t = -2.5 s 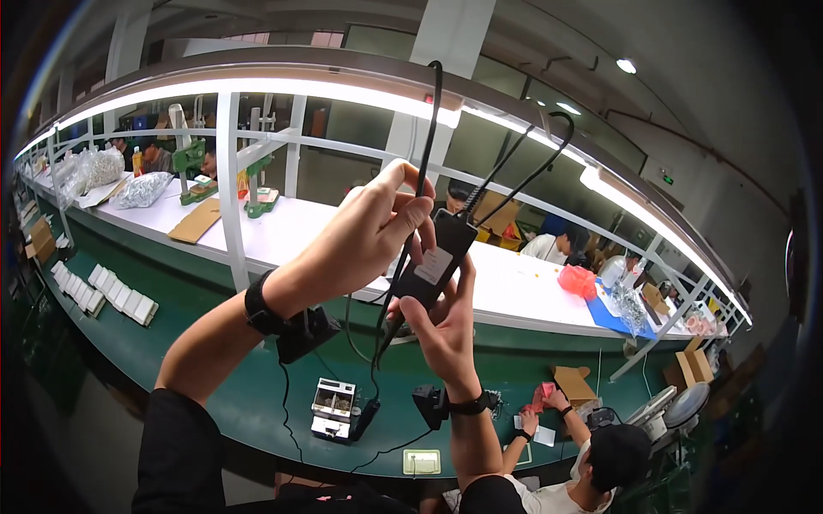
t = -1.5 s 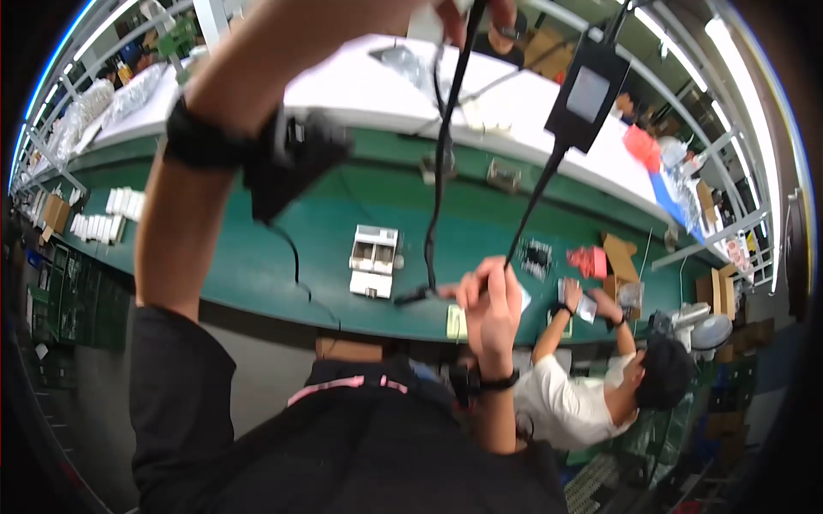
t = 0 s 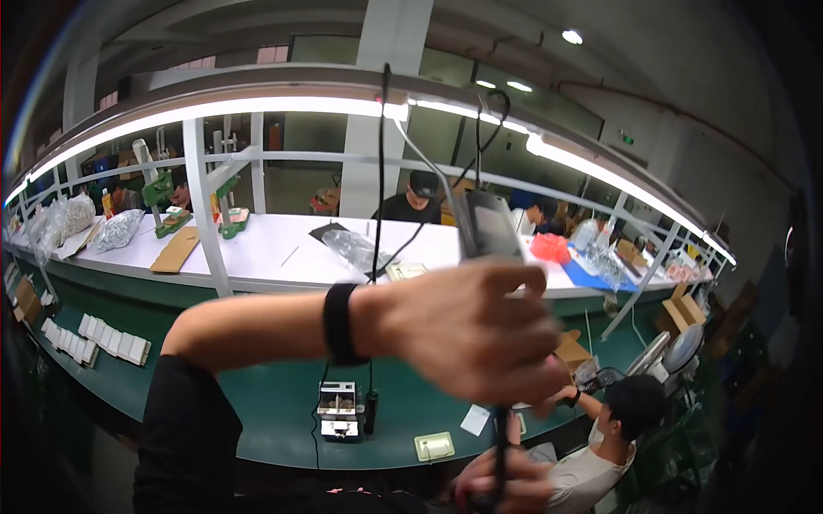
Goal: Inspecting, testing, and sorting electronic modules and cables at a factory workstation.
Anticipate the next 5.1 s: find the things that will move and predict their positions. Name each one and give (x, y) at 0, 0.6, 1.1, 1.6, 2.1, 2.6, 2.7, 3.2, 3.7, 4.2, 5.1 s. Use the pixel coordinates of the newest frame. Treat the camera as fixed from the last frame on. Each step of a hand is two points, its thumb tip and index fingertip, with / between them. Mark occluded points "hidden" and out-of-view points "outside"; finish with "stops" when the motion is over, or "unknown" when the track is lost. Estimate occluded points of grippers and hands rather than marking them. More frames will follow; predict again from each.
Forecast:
black power adapter with cable: (491, 231) outside (377, 56) hidden hidden hidden hidden hidden hidden hidden hidden
white and black screw feeder: (339, 410) (339, 410) (339, 410) (339, 410) (339, 410) (339, 410) (339, 410) (339, 410) (333, 406) (322, 403) (306, 405)
left hand: (529, 372)/(538, 357) outside (304, 58)/(289, 65) (358, 42)/(357, 50) (416, 51)/(397, 60) (280, 376)/(288, 366) (285, 471)/(291, 462) outside (318, 401)/(312, 402) (302, 396)/(296, 403) (282, 393)/(279, 397)
right hand: (479, 493)/(485, 463) (427, 32)/(451, 8) (403, 76)/(403, 55) (402, 69)/(442, 79) (517, 50)/(531, 41) (376, 372)/(380, 358) (374, 435)/(382, 425) outside (351, 451)/(362, 439) (334, 448)/(347, 433) (338, 411)/(342, 408)

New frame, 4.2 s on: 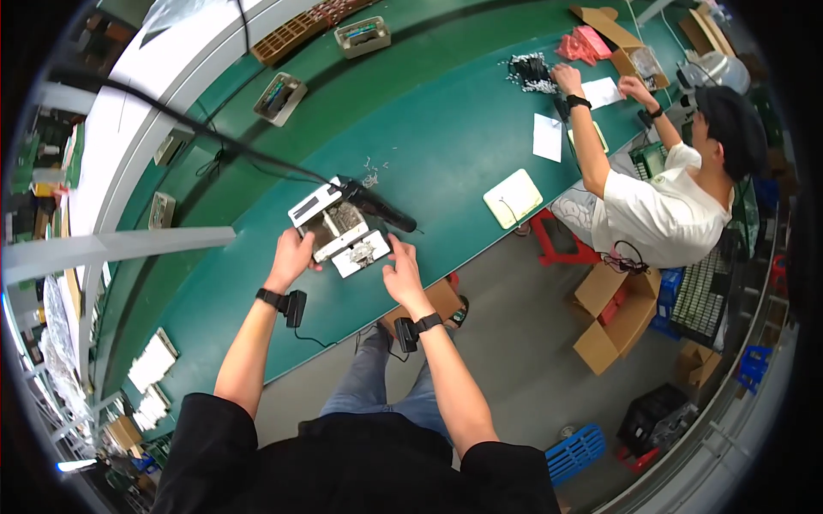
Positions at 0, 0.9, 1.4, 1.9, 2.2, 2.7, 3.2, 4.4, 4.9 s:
white and black screw feeder: (338, 227) (323, 246) (322, 238) (323, 235) (319, 224) (332, 220) (344, 207) (319, 218) (319, 218)
small round magnet: hidden hidden (380, 146) (389, 172) (395, 189) (404, 215) (395, 256) (339, 204) (361, 204)
left hand: (310, 233)/(310, 244) (285, 251)/(287, 256) (289, 246)/(289, 250) (294, 240)/(297, 245) (293, 229)/(291, 236) (305, 242)/(314, 243) (330, 243)/(315, 223) (330, 179)/(329, 190) (326, 198)/(335, 195)
right hand: (391, 266)/(394, 234) (365, 209)/(367, 201) (383, 156)/(391, 148) (383, 226)/(384, 210) (389, 256)/(392, 241) (403, 226)/(411, 216) (395, 264)/(400, 243) (338, 216)/(344, 196) (357, 209)/(366, 184)

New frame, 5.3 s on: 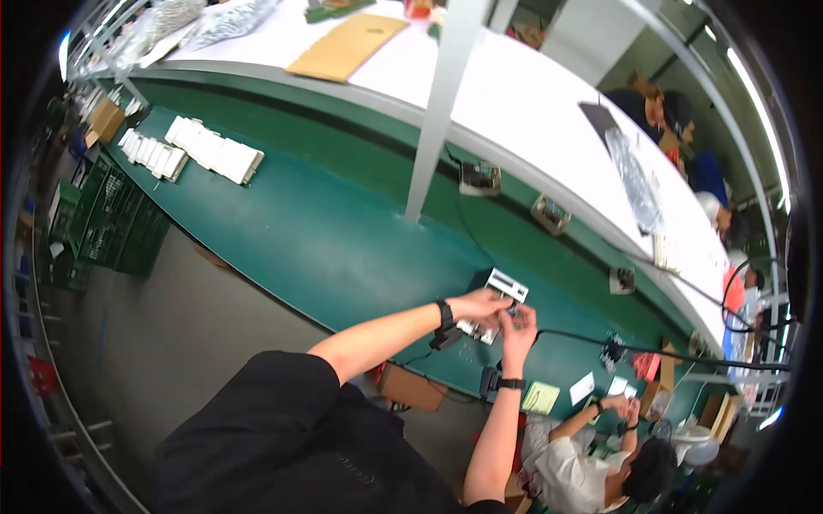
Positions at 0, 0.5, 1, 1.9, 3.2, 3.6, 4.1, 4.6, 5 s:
small round magnet: (511, 308) (501, 302) (494, 302) (500, 297) (490, 295) (487, 292) (469, 325) (467, 351) (470, 359)
left hand: (507, 301)/(508, 312) (501, 292)/(500, 301) (494, 294)/(495, 303) (494, 300)/(500, 292) (485, 294)/(491, 292) (484, 288)/(488, 293) (466, 323)/(464, 321) (484, 316)/(482, 311) (481, 315)/(514, 277)
right hand: (503, 312)/(515, 305) (506, 301)/(507, 301) (504, 301)/(502, 302) (508, 298)/(504, 297) (501, 298)/(499, 294) (501, 296)/(504, 291) (467, 335)/(481, 322) (461, 351)/(472, 352) (466, 356)/(476, 360)

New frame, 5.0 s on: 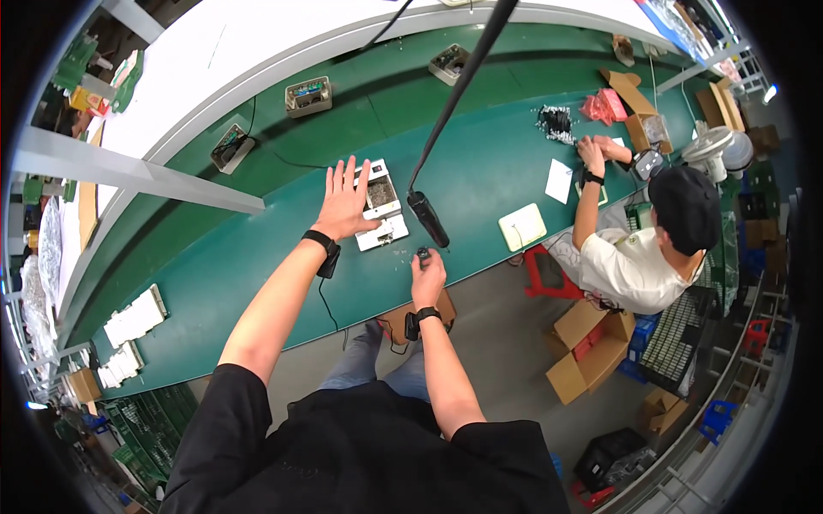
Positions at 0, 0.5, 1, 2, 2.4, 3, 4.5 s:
small round magnet: (423, 254) (384, 264) (344, 251) (379, 215) (370, 204) (395, 205) hidden
left hand: (376, 218)/(365, 160) (318, 221)/(297, 196) (307, 333)/(309, 327) (372, 205)/(376, 195) (369, 187)/(372, 188) (384, 203)/(392, 193) (366, 190)/(372, 193)
right hand: (417, 255)/(429, 250) (380, 269)/(391, 259) (342, 255)/(352, 245) (383, 202)/(383, 210) (378, 195)/(380, 202) (406, 197)/(399, 209) (375, 187)/(370, 192)

